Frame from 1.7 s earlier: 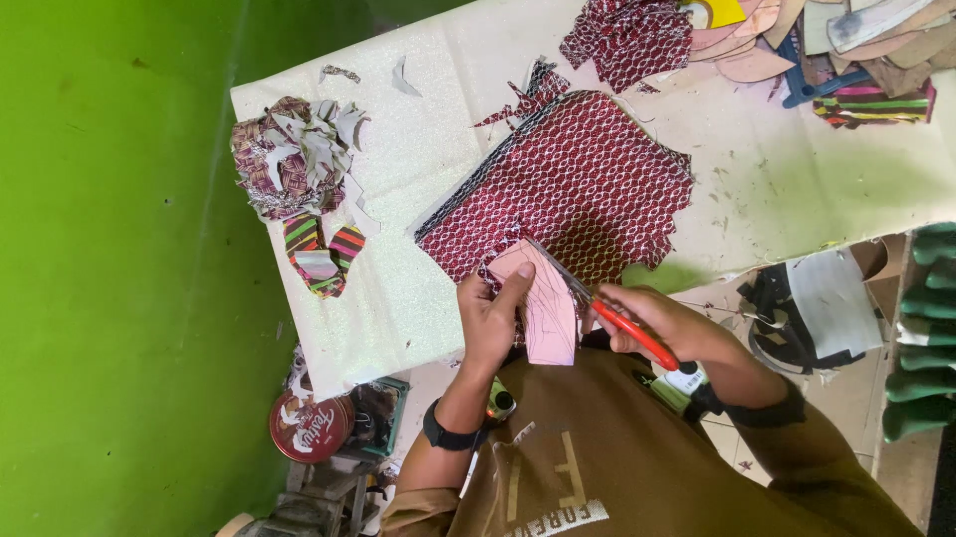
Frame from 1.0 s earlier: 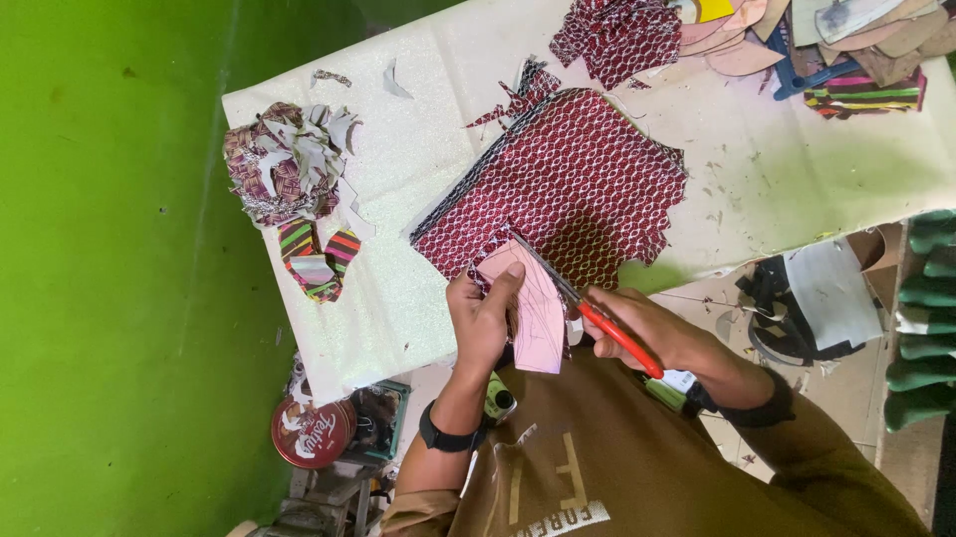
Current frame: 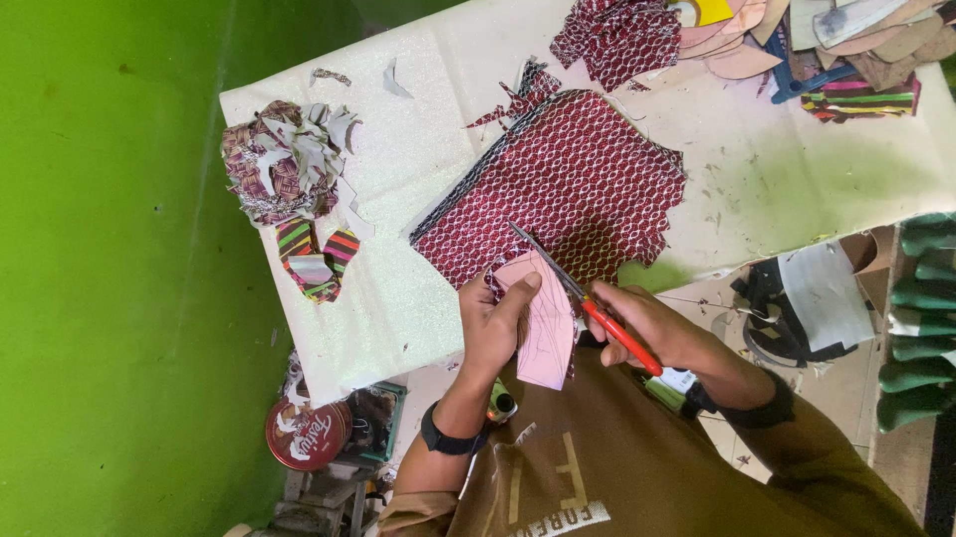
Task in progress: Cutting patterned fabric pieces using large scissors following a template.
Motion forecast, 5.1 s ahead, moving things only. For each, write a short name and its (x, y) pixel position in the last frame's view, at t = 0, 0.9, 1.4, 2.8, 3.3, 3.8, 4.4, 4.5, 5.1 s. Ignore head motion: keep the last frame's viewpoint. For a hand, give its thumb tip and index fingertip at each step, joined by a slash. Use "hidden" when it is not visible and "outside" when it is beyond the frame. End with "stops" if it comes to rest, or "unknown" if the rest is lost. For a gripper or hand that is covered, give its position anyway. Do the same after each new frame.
large scissors with red and yellow handles: (586, 301) (583, 298) (587, 298) (607, 240) (668, 204) (622, 204) (674, 195) (699, 185) (761, 245)
pink template with red patterned fabric piece: (542, 319) (540, 324) (541, 328) (553, 314) (560, 262) (510, 241) (563, 227) (572, 220) (658, 196)
left hand: (532, 280)/(538, 278) (531, 283)/(538, 277) (537, 287)/(544, 282) (560, 292)/(537, 298) (468, 240)/(529, 240) (549, 239)/(543, 222) (603, 228)/(589, 214) (617, 219)/(594, 203) (710, 186)/(679, 168)
right hand: (596, 366)/(592, 321) (597, 370)/(591, 316) (612, 368)/(591, 318) (587, 277)/(596, 253) (614, 236)/(636, 217) (571, 222)/(597, 210) (624, 220)/(650, 205) (653, 221)/(667, 202) (765, 273)/(733, 246)

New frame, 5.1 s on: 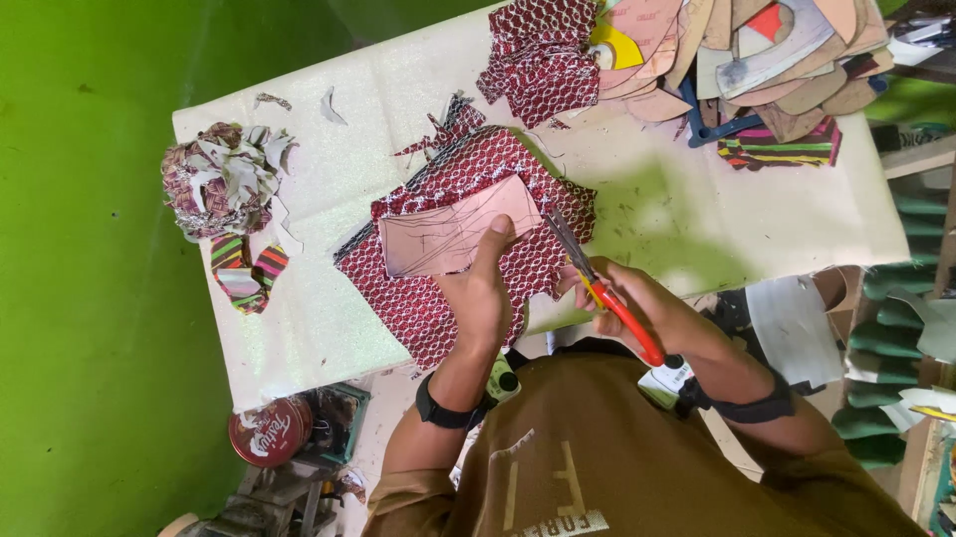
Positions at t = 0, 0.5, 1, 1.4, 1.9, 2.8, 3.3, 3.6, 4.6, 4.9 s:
large scissors with red and yellow handles: (592, 279) (582, 273) (573, 285) (571, 293) (571, 300) (572, 308) (575, 305) (574, 301) (579, 299) (583, 300)
pink template with red patterned fabric piece: (457, 231) (475, 248) (466, 271) (461, 281) (466, 290) (465, 297) (469, 298) (475, 293) (483, 295) (490, 295)
left hand: (499, 224)/(481, 206) (517, 239)/(508, 229) (507, 255)/(492, 244) (499, 262)/(492, 253) (505, 273)/(498, 269) (501, 281)/(493, 273) (506, 284)/(495, 277) (509, 285)/(502, 279) (515, 288)/(511, 287) (524, 289)/(523, 292)
right hand: (591, 306)/(571, 279) (585, 296)/(569, 286) (573, 311)/(569, 312) (571, 335)/(570, 314) (577, 311)/(570, 319) (573, 345)/(569, 324) (575, 357)/(568, 318) (579, 356)/(574, 317) (582, 357)/(580, 316) (610, 367)/(574, 315)

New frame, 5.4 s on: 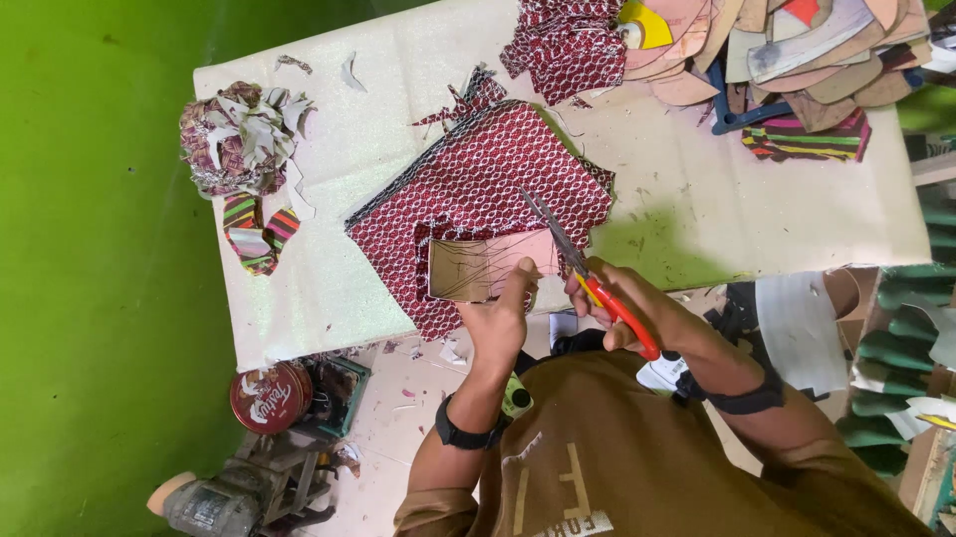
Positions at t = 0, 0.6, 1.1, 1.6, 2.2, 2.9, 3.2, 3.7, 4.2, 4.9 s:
large scissors with red and yellow handles: (586, 274) (587, 278) (584, 275) (590, 267) (537, 235) (510, 212) (473, 170) (436, 151) (455, 146) (451, 144)
pink template with red patterned fabric piece: (491, 265) (490, 270) (490, 268) (490, 270) (417, 232) (369, 190) (368, 195) (380, 210) stops
left hand: (525, 264)/(523, 264) (521, 269)/(519, 268) (523, 269)/(520, 266) (523, 271)/(521, 268) (454, 241)/(446, 229) (379, 221)/(376, 199) (370, 226)/(370, 182) (369, 242)/(375, 191) (376, 246)/(385, 198) (376, 238)/(380, 191)
right hand: (596, 337)/(573, 297) (604, 352)/(582, 295) (594, 347)/(575, 295) (617, 333)/(578, 288) (531, 263)/(546, 253) (505, 243)/(525, 216) (462, 204)/(472, 178) (411, 194)/(428, 177) (411, 185)/(442, 157) (406, 184)/(434, 149)

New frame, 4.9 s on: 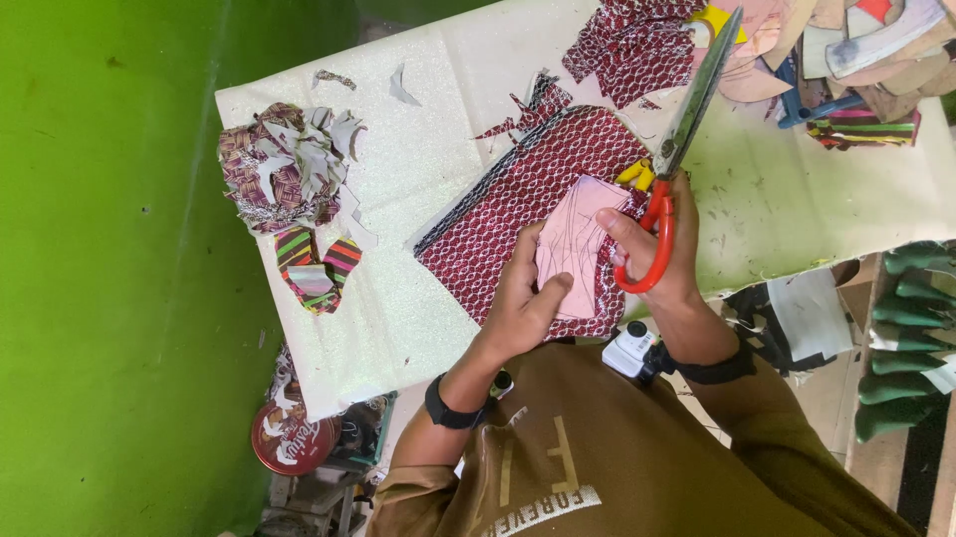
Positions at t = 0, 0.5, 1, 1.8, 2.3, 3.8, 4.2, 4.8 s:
large scissors with red and yellow handles: (665, 169) (672, 158) (676, 161) (649, 173) (694, 238) (624, 311) stops
pink template with red patterned fabric piece: (575, 245) (580, 234) (584, 236) (574, 248) (549, 234) (536, 221) stops
left hand: (564, 274)/(562, 222) (572, 272)/(570, 233) (571, 272)/(573, 243) (589, 297)/(582, 240) (581, 275)/(560, 232) (571, 256)/(549, 227) stops
right hand: (604, 214)/(632, 173) (610, 201)/(637, 163) (612, 200)/(640, 155) (594, 212)/(635, 180) (698, 273)/(673, 252) (619, 355)/(619, 310) (619, 357)/(630, 331) (616, 359)/(631, 326)

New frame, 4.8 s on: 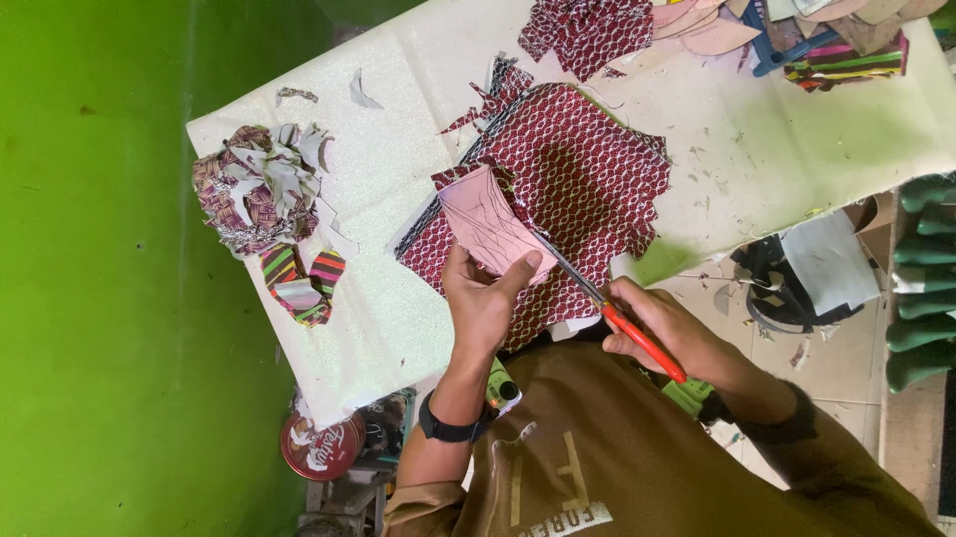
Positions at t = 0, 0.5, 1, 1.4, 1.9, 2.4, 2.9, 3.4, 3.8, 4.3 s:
large scissors with red and yellow handles: (603, 304) (600, 306) (598, 307) (595, 303) (594, 302) (592, 301) (622, 314) (639, 241) (620, 232) (674, 227)
pink template with red patterned fabric piece: (491, 225) (500, 233) (501, 237) (506, 241) (509, 247) (519, 250) (499, 243) (519, 238) (534, 243) (601, 243)
left hand: (534, 254)/(504, 222) (542, 263)/(515, 235) (544, 268)/(521, 238) (551, 271)/(524, 242) (552, 278)/(530, 251) (559, 284)/(534, 249) (541, 271)/(512, 240) (564, 262)/(533, 238) (573, 259)/(554, 245) (637, 252)/(620, 242)
right hand: (597, 348)/(611, 311) (596, 350)/(611, 313) (592, 354)/(607, 312) (594, 360)/(603, 313) (594, 368)/(599, 301) (595, 371)/(595, 300) (658, 386)/(619, 320) (595, 277)/(615, 240) (585, 260)/(615, 232) (647, 257)/(680, 228)

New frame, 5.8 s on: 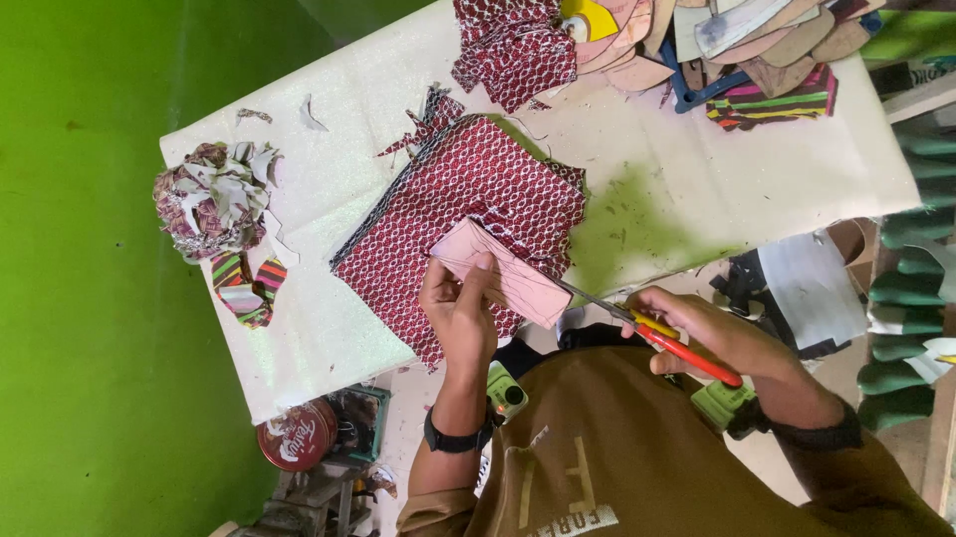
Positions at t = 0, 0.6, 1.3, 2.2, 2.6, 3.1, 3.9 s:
large scissors with red and yellow handles: (630, 319) (605, 309) (563, 311) (547, 313) stops
pink template with red patterned fabric piece: (500, 273) (540, 283) (499, 286) (494, 298) (494, 296) (495, 301) (504, 306)
left hand: (484, 261)/(474, 251) (524, 269)/(519, 263) (485, 272)/(479, 263) (478, 281)/(474, 280) (479, 282)/(475, 281) (477, 285)/(473, 276) (485, 289)/(476, 274)
right hand: (645, 368)/(629, 321) (612, 344)/(597, 307) (563, 347)/(559, 307) (559, 365)/(551, 320) (557, 370)/(554, 317) (561, 369)/(555, 316) (553, 382)/(534, 311)

